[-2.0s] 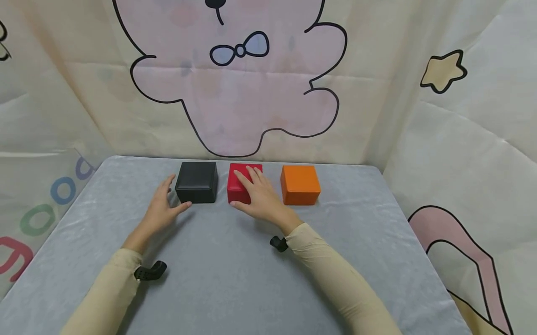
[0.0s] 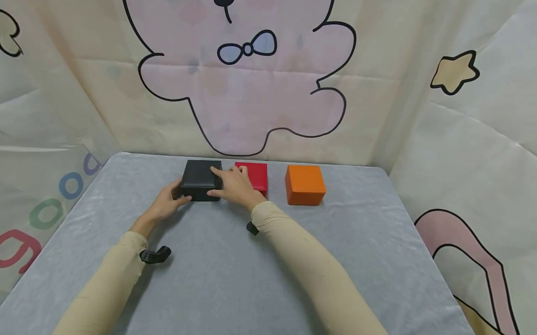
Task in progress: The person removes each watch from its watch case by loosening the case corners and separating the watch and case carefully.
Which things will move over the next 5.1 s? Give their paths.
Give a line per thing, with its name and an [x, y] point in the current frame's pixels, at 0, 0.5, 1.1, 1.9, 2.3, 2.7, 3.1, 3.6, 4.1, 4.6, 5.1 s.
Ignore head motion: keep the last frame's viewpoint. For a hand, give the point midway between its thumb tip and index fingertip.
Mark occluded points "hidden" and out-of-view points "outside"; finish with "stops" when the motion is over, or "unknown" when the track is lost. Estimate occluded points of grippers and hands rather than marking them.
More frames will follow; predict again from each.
right hand: [211, 181] [211, 182] [210, 182] [209, 181] [210, 179] [210, 175] [210, 167] [211, 160] [218, 148] [217, 152] [219, 155]

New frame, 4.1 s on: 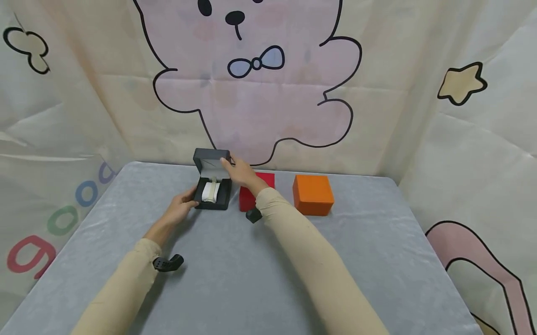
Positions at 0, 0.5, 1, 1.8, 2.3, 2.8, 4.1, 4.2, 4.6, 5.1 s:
left hand: [199, 193] [199, 192] [200, 192] [200, 194] [199, 191] [198, 185] [211, 188] stops
right hand: [228, 157] [226, 161] [228, 163] [219, 182] [220, 190] [223, 194] stops

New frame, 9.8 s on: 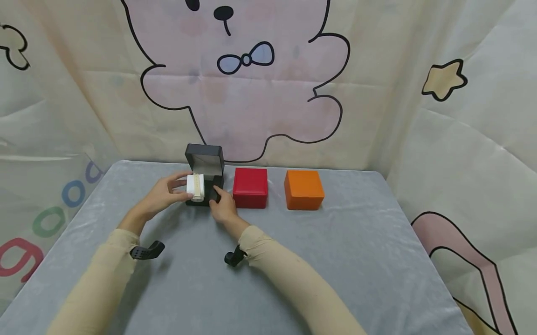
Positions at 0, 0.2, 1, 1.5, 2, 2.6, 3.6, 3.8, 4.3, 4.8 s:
white watch cushion: [195, 187] [194, 188] [199, 193] [201, 199] [205, 203] [210, 209] [218, 212] [218, 211] [218, 212] [217, 217]
cream wristwatch: [197, 187] [196, 189] [201, 193] [203, 200] [207, 203] [213, 210] [220, 213] [221, 212] [221, 213] [220, 217]
left hand: [194, 183] [194, 184] [198, 190] [200, 197] [204, 202] [209, 207] [217, 211] [218, 211] [218, 212] [217, 216]
right hand: [215, 193] [214, 193] [219, 189] [211, 194] [209, 203] [210, 209] [215, 212] [216, 212] [215, 214] [215, 219]

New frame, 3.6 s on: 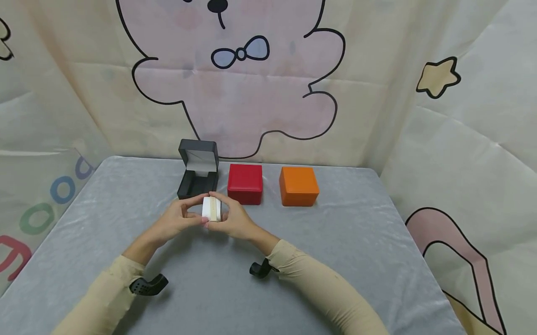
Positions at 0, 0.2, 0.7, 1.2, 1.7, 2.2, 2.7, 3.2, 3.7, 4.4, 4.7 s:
white watch cushion: [211, 208] [212, 208] [211, 209] [211, 214] [213, 217] [214, 215] [212, 215] [209, 211] [210, 214] [205, 218] [204, 221]
left hand: [210, 208] [211, 208] [212, 209] [211, 213] [213, 218] [214, 216] [211, 215] [209, 212] [210, 213] [205, 216] [203, 218]
right hand: [209, 209] [210, 209] [209, 210] [209, 216] [211, 221] [211, 217] [210, 216] [209, 214] [212, 216] [213, 209] [215, 211]

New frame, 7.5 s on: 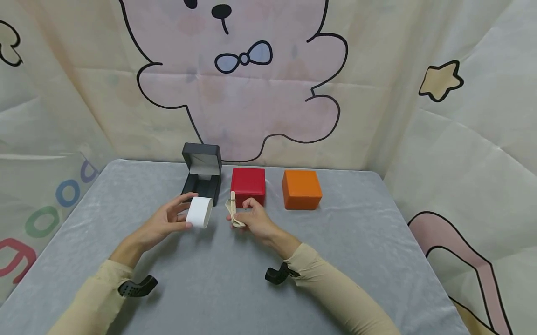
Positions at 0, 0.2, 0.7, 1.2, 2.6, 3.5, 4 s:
white watch cushion: [199, 212] [198, 212] [199, 213] [199, 212] [198, 202] [196, 187] [198, 184]
cream wristwatch: [233, 211] [235, 210] [231, 206] [228, 208] [229, 212] [228, 215] [221, 218]
left hand: [198, 210] [198, 210] [198, 210] [198, 209] [197, 200] [195, 185] [197, 181]
right hand: [240, 213] [236, 210] [231, 212] [229, 213] [231, 217] [230, 219] [224, 221]

